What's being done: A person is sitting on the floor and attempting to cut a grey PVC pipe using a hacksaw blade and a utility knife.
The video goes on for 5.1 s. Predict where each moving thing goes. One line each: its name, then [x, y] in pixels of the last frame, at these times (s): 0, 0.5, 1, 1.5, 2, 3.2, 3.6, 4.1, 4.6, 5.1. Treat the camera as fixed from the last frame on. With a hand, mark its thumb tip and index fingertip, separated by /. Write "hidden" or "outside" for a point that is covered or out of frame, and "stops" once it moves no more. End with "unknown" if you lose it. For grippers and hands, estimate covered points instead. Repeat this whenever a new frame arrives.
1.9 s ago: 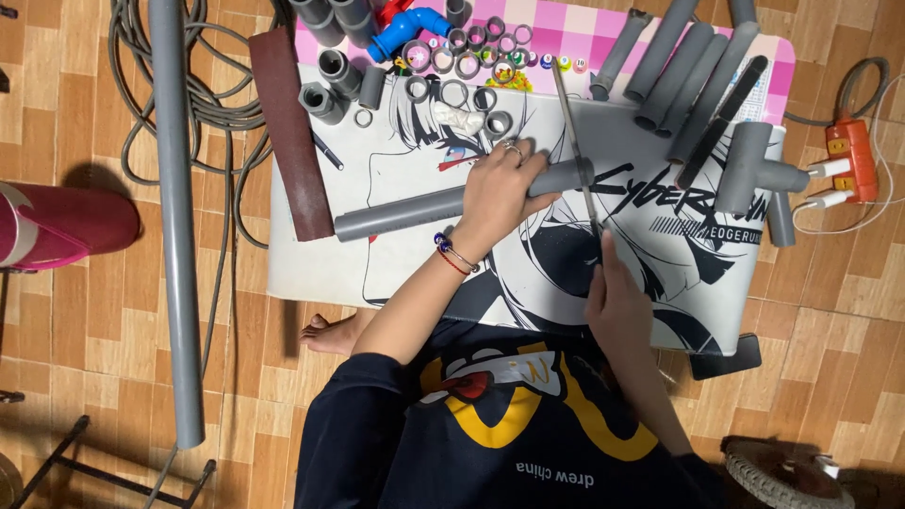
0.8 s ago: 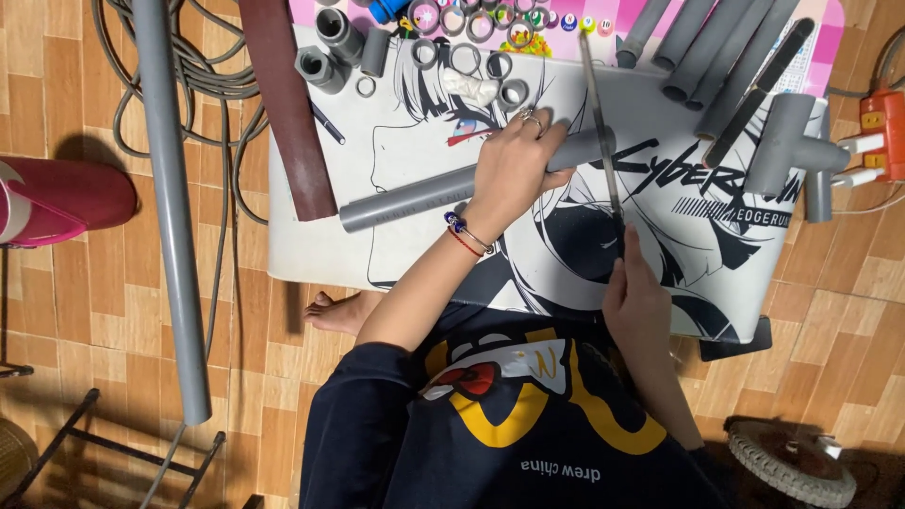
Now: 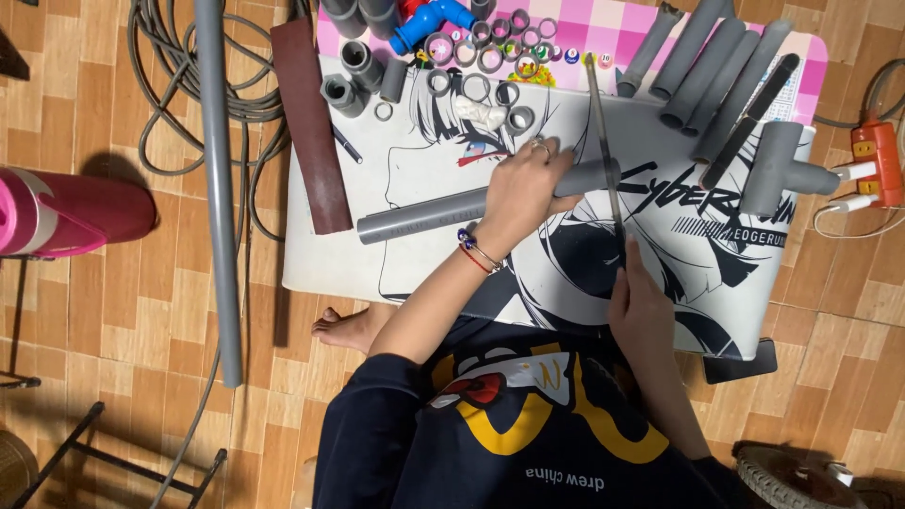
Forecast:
short grey PVC pipe: [489, 201] [489, 200] [483, 192] [481, 193] [484, 192] [494, 229] [494, 231] [475, 237] [465, 241] [471, 246]
black-handled hacksaw: [609, 174] [609, 181] [625, 205] [609, 202] [609, 191] [674, 179] [640, 259] [649, 263] [655, 260] [658, 265]
left hand: [580, 194]/[569, 159] [580, 194]/[570, 157] [575, 188]/[568, 163] [570, 186]/[565, 159] [581, 178]/[578, 153] [533, 192]/[541, 161] [537, 177]/[514, 136] [505, 175]/[489, 138] [496, 177]/[481, 143] [504, 182]/[493, 150]
right hand: [624, 272]/[630, 236] [621, 282]/[626, 246] [646, 296]/[648, 277] [625, 286]/[628, 293] [631, 273]/[631, 299] [708, 248]/[703, 266] [689, 319]/[688, 301] [704, 328]/[707, 305] [718, 302]/[727, 298] [722, 308]/[730, 302]

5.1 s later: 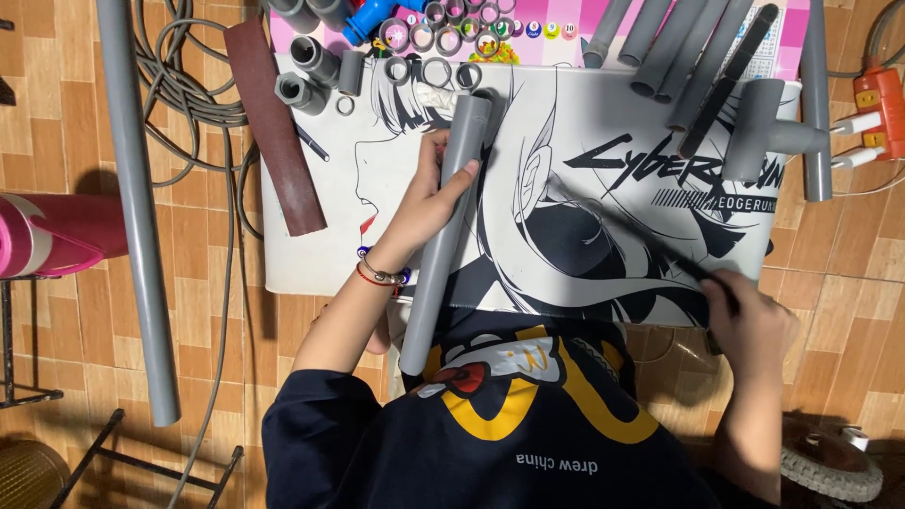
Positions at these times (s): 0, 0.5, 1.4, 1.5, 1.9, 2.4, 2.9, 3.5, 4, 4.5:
short grey PVC pipe: [444, 233] [473, 239] [486, 238] [485, 239] [483, 239] [488, 242] [493, 239] [489, 244] [484, 244] [485, 180]
black-handled hacksaw: [646, 240] [660, 199] [632, 188] [657, 171] [566, 177] [558, 169] [597, 172] [639, 194] [694, 193] [737, 183]
left hand: [471, 166]/[460, 134] [506, 179]/[504, 149] [532, 194]/[535, 185] [532, 194]/[538, 182] [527, 211]/[530, 193] [531, 219]/[539, 198] [533, 211]/[538, 189] [530, 210]/[537, 181] [531, 217]/[546, 173] [500, 124]/[538, 107]
right hand: [713, 280]/[722, 274] [702, 274]/[712, 264] [670, 260]/[682, 252] [679, 258]/[692, 250] [638, 220]/[641, 214] [638, 216]/[640, 226] [672, 209]/[693, 239] [703, 230]/[722, 261] [734, 264]/[731, 259] [708, 271]/[694, 267]

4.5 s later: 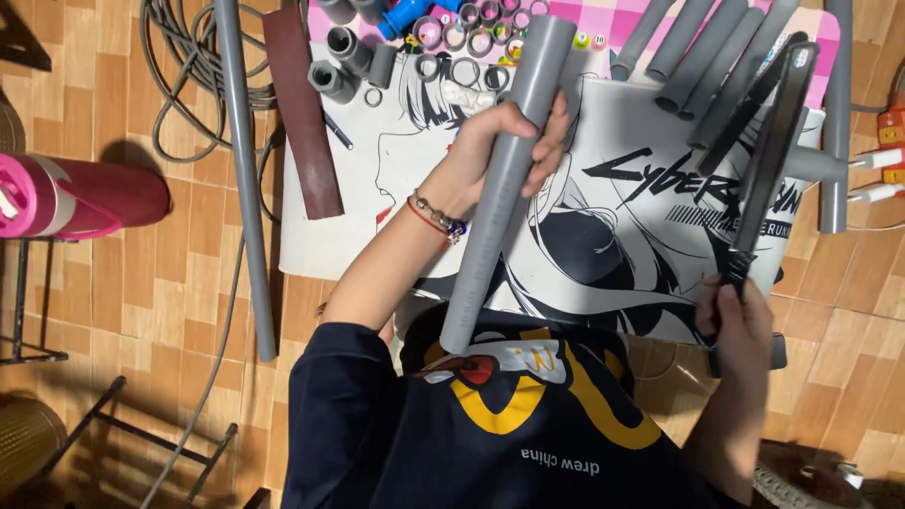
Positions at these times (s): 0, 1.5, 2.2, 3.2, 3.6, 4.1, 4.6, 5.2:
short grey PVC pipe: [505, 181] [589, 166] [576, 170] [530, 209] [490, 222] [486, 227] [487, 204] [475, 211]
black-handled hacksaw: [761, 198] [788, 200] [790, 213] [787, 218] [784, 221] [777, 231] [780, 219] [774, 216]
left hand: [523, 127]/[562, 111] [589, 32]/[612, 70] [661, 70]/[681, 136] [615, 223]/[615, 179] [573, 245]/[587, 195] [591, 263]/[585, 190] [569, 209]/[579, 175] [559, 220]/[577, 179]

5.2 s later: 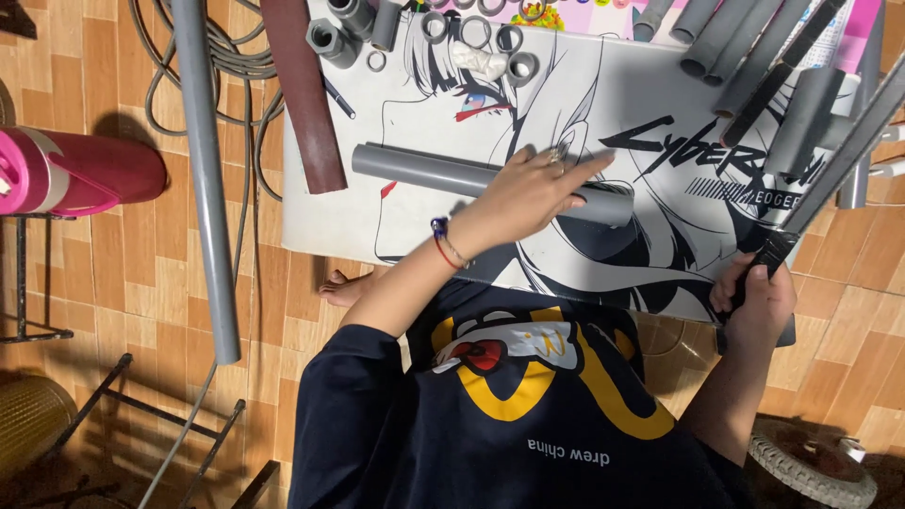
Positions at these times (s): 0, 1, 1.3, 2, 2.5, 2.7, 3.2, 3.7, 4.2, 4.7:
short grey PVC pipe: [492, 182] [508, 131] [510, 139] stops
black-handled hacksaw: [817, 198] [659, 174] [648, 161] [651, 165] [647, 151] [646, 150] [648, 147] [653, 163] [654, 164] [650, 153]
left hand: [582, 195]/[605, 151] [615, 128]/[594, 109] [614, 129]/[593, 106] [612, 130]/[591, 113] [615, 130]/[591, 108] [616, 128]/[590, 106] [616, 135]/[589, 111] [618, 129]/[584, 108] [619, 132]/[584, 110] [616, 136]/[582, 111]
right hand: [761, 264]/[743, 262] [662, 276]/[678, 266] [657, 262]/[669, 250] [662, 263]/[667, 262] [659, 255]/[665, 251] [651, 252]/[653, 258] [654, 250]/[662, 254] [665, 275]/[678, 265] [671, 275]/[686, 268] [663, 263]/[673, 254]

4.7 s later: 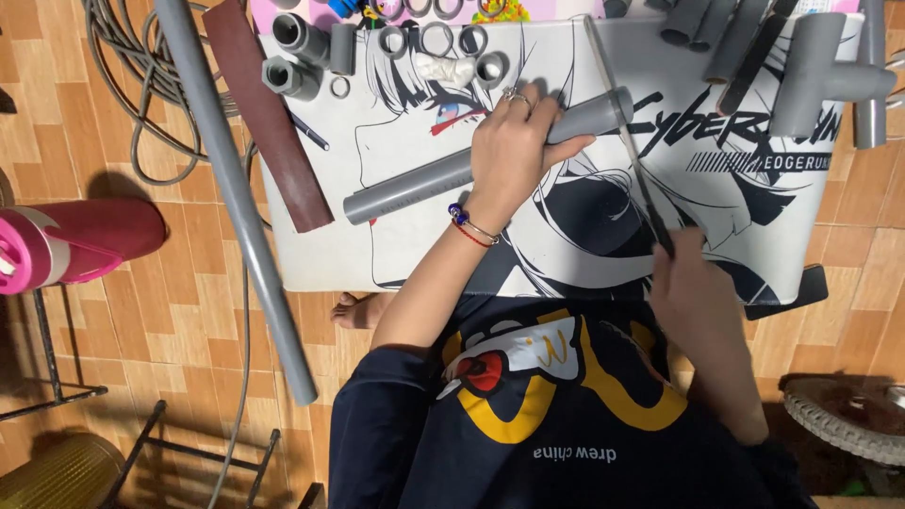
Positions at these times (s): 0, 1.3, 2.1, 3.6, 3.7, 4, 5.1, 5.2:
black-handled hacksaw: [631, 146] [620, 126] [629, 158] [620, 114] [624, 133] [617, 105] [629, 149] [624, 133]
left hand: [590, 138]/[550, 117] [590, 144]/[548, 126] [588, 143]/[544, 124] [596, 148]/[558, 119] [593, 146]/[554, 120] [590, 141]/[554, 108] [575, 140]/[553, 97] [574, 140]/[557, 100]
right hand: [660, 258]/[670, 246] [655, 223]/[658, 226] [661, 259]/[664, 263] [643, 209]/[646, 221] [651, 230]/[655, 237] [633, 199]/[639, 208] [649, 258]/[660, 262] [645, 242]/[657, 247]

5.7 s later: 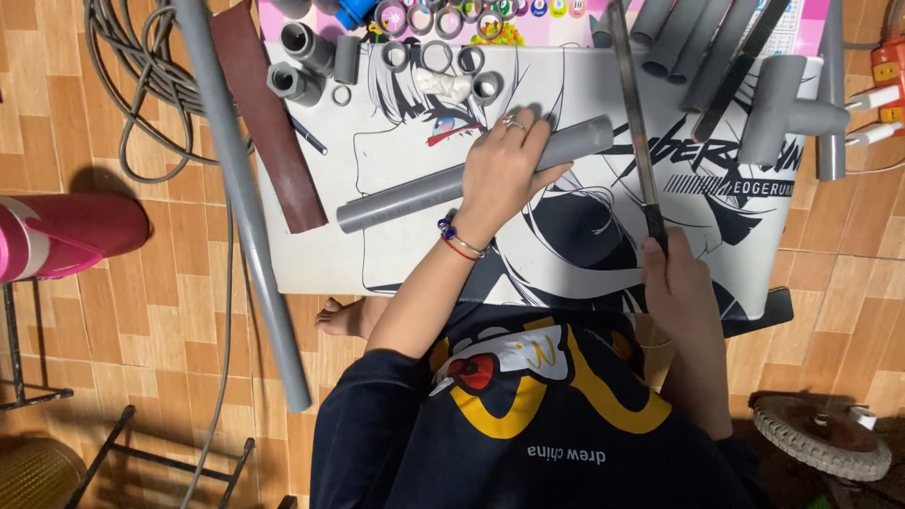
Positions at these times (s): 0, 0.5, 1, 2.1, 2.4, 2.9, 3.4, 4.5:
black-handled hacksaw: [639, 141] [606, 156] [602, 139] [641, 170] [639, 168] [646, 167] [602, 191] [643, 197]
left hand: [575, 159]/[547, 127] [572, 163]/[554, 135] [573, 167]/[552, 141] [560, 202]/[549, 173] [561, 194]/[551, 171] [551, 147]/[552, 132] [527, 138]/[526, 133] [491, 134]/[517, 124]
right hand: [658, 237]/[646, 249] [630, 245]/[631, 252] [615, 236]/[628, 233] [668, 260]/[675, 260] [670, 256]/[674, 259] [667, 261]/[688, 238] [628, 276]/[628, 254] [658, 285]/[662, 263]

